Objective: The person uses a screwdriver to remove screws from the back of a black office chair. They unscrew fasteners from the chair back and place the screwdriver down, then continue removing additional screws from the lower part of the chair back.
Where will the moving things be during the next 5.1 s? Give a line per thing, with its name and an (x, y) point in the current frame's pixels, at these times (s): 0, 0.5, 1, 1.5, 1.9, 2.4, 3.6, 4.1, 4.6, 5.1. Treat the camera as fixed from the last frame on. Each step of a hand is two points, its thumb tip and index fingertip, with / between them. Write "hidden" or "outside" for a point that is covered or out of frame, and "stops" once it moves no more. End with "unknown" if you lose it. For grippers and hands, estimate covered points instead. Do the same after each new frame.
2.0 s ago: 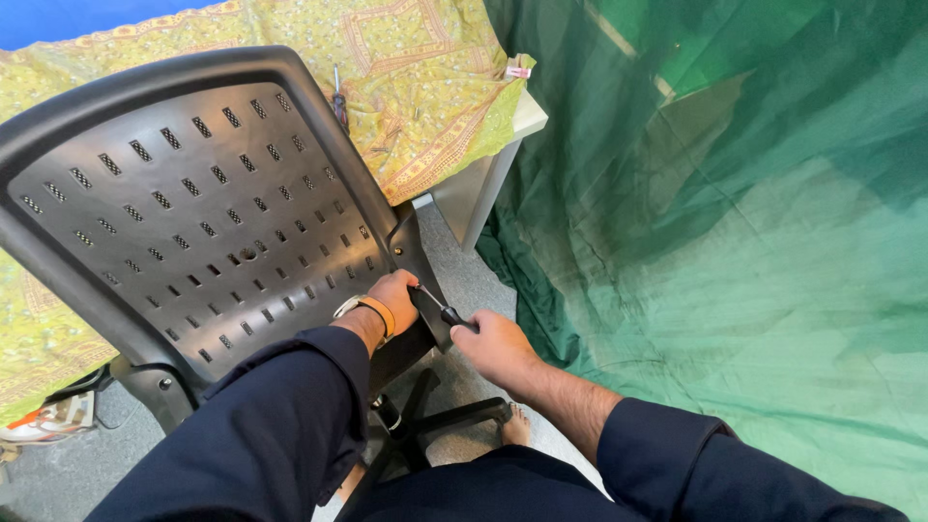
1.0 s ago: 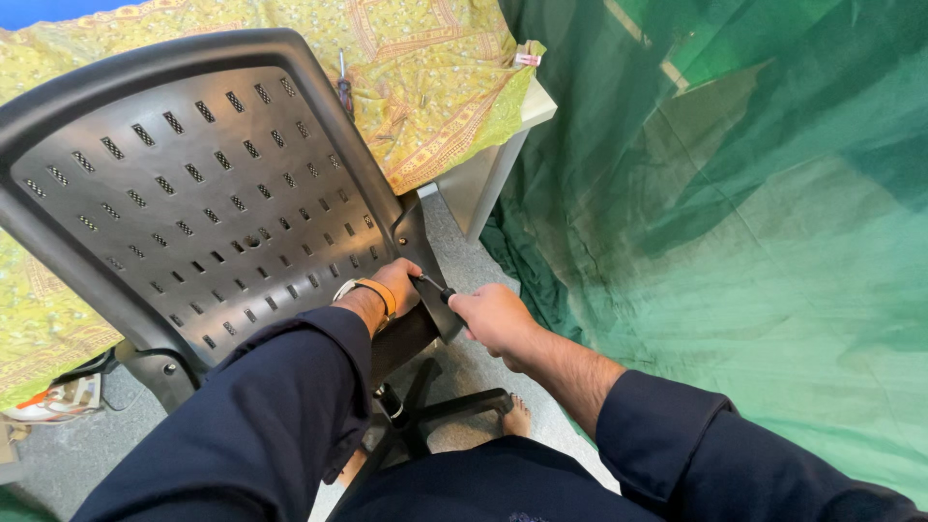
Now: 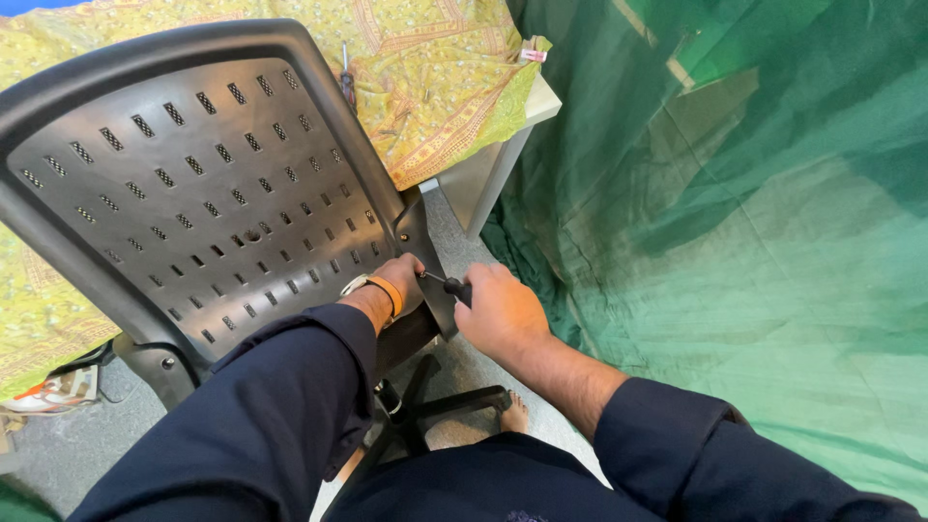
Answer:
black-handled screwdriver: (455, 287) (448, 294) (443, 286) (429, 283) (428, 284) (452, 299) (446, 288) (435, 287) stops
left hand: (414, 294)/(417, 271) (418, 260)/(419, 267) (412, 295)/(414, 270) (417, 294)/(418, 269) (427, 295)/(417, 268) (411, 283)/(417, 267) (415, 292)/(417, 268) (417, 295)/(416, 268) (420, 290)/(416, 272) (423, 302)/(412, 273)
right hand: (460, 305)/(467, 285) (452, 317)/(461, 300) (470, 312)/(456, 299) (444, 310)/(444, 290) (439, 323)/(428, 307) (459, 327)/(475, 313) (451, 307)/(465, 289) (444, 318)/(437, 314) (441, 300)/(438, 269) (436, 302)/(452, 264)

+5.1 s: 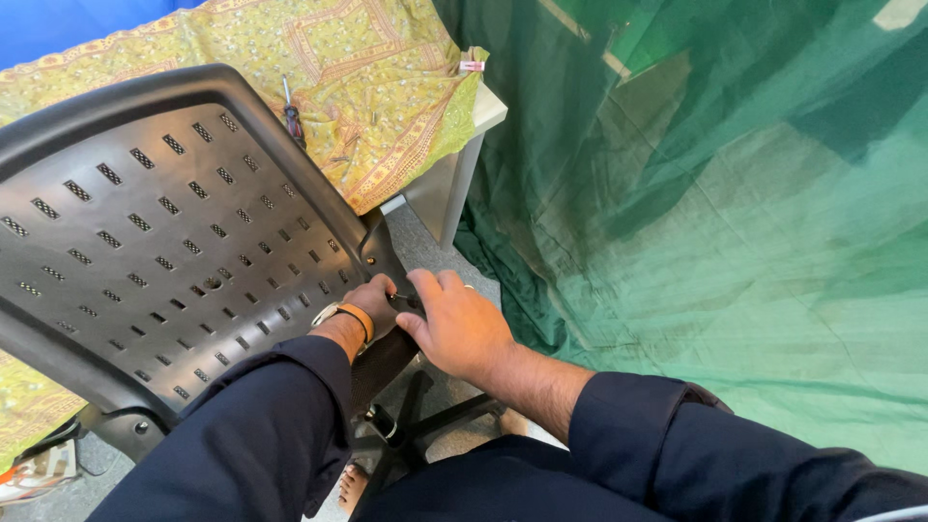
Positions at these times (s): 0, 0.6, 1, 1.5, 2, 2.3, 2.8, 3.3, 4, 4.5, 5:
black-handled screwdriver: (409, 302) (400, 299) (403, 302) (405, 300) (399, 302) (395, 302) (401, 302) (422, 299) (412, 300) (394, 303) (389, 301)
right hand: (407, 323)/(419, 282) (418, 324)/(410, 311) (402, 340)/(404, 286) (420, 324)/(415, 300) (400, 319)/(420, 302) (416, 323)/(414, 312) (421, 334)/(400, 320) (425, 311)/(424, 280) (414, 311)/(421, 284) (408, 347)/(397, 317) (397, 349)/(393, 311)

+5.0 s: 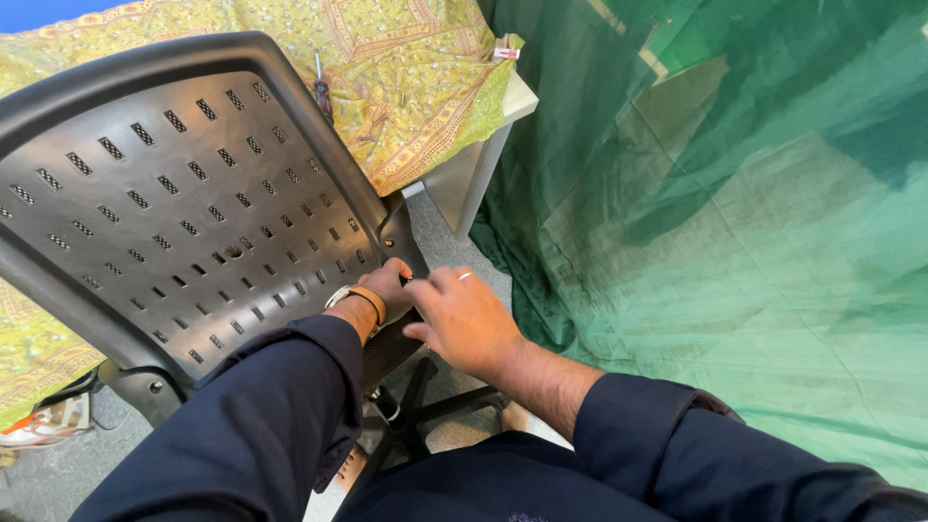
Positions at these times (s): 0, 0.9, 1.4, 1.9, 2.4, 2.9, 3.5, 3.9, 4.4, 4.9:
black-handled screwdriver: (407, 281) (417, 281) (416, 283) (415, 284) (417, 284) (426, 283) (431, 285) (443, 284) (458, 273) (405, 303)
small metal screw: hidden hidden hidden hidden hidden hidden hidden hidden (375, 263) (330, 317)
left hand: (418, 299)/(404, 276) (406, 302)/(407, 275) (413, 306)/(404, 278) (416, 299)/(407, 278) (412, 300)/(407, 278) (406, 295)/(405, 278) (411, 289)/(403, 282) (404, 285)/(402, 278) (358, 262)/(367, 265) (323, 315)/(331, 304)
right hand: (411, 330)/(410, 292) (425, 285)/(438, 271) (419, 306)/(421, 279) (441, 312)/(427, 301) (439, 314)/(432, 310) (451, 307)/(438, 299) (459, 308)/(443, 303) (476, 305)/(456, 301) (485, 281)/(486, 270) (437, 292)/(442, 283)

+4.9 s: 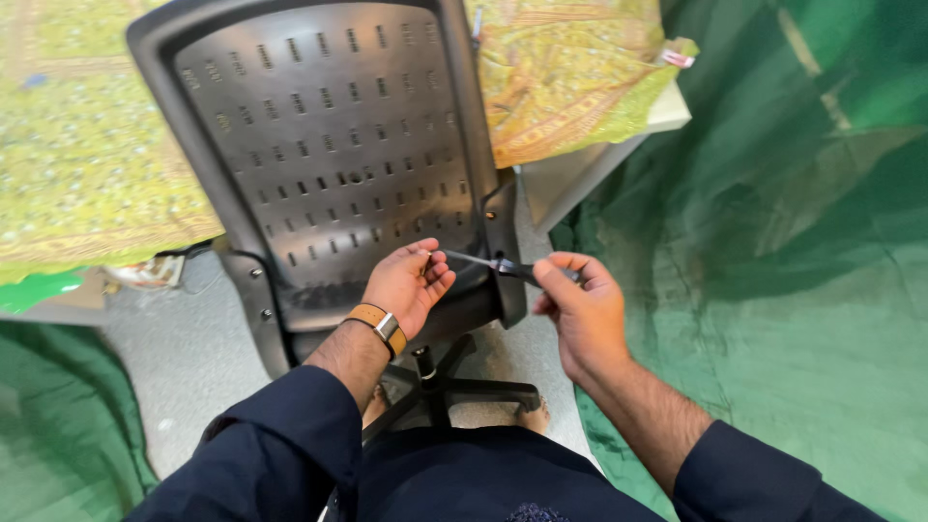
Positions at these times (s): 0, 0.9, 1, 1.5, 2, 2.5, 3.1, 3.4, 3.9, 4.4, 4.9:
black-handled screwdriver: (510, 268) (440, 249) (454, 237) (548, 174) (534, 254) (530, 265) (509, 255) (503, 257) (508, 256) (491, 255) (495, 249)
left hand: (423, 253)/(432, 245) (420, 252)/(425, 263) (418, 255)/(425, 263) (420, 307)/(405, 284) (418, 316)/(402, 285) (426, 334)/(405, 281) (425, 347)/(414, 281) (423, 347)/(414, 282) (419, 348)/(414, 285) stops
right hand: (546, 268)/(552, 262) (421, 259)/(425, 249) (434, 243)/(438, 237) (523, 98)/(529, 110) (512, 198)/(515, 190) (524, 244)/(543, 216) (514, 268)/(538, 259) (506, 275)/(522, 257) (507, 270)/(520, 257) (487, 268)/(493, 259) (498, 240)/(494, 248)

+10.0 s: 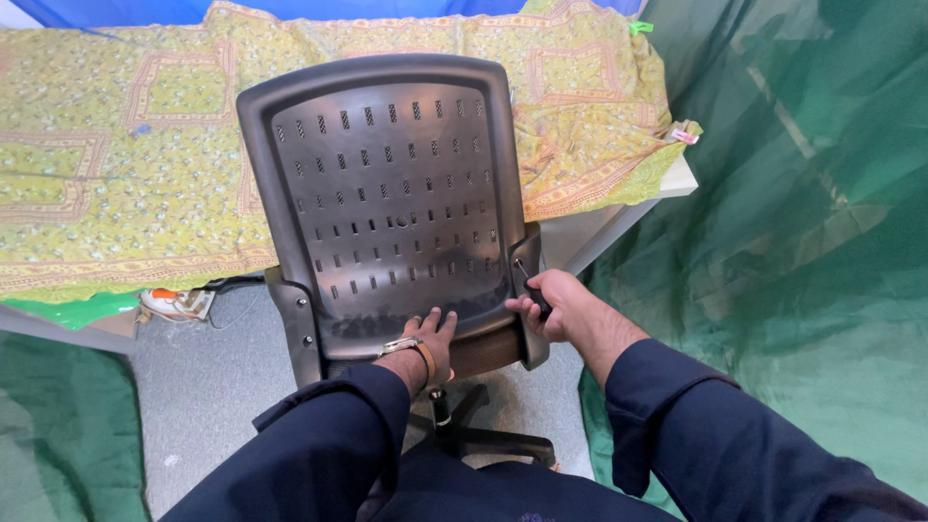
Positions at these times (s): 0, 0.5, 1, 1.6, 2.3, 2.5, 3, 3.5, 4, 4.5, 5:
black-handled screwdriver: (532, 289) (521, 272) (532, 282) (530, 276) (531, 267) (532, 265) (531, 276) (539, 289) (532, 276) (531, 273) hidden
right hand: (531, 282)/(524, 297) (517, 298)/(528, 290) (533, 271)/(531, 274) (538, 273)/(541, 279) (527, 278)/(529, 275) (543, 270)/(540, 272) (537, 286)/(538, 288) (537, 282)/(537, 287) (546, 290)/(548, 292) (541, 279)/(541, 287) (535, 264)/(542, 267)

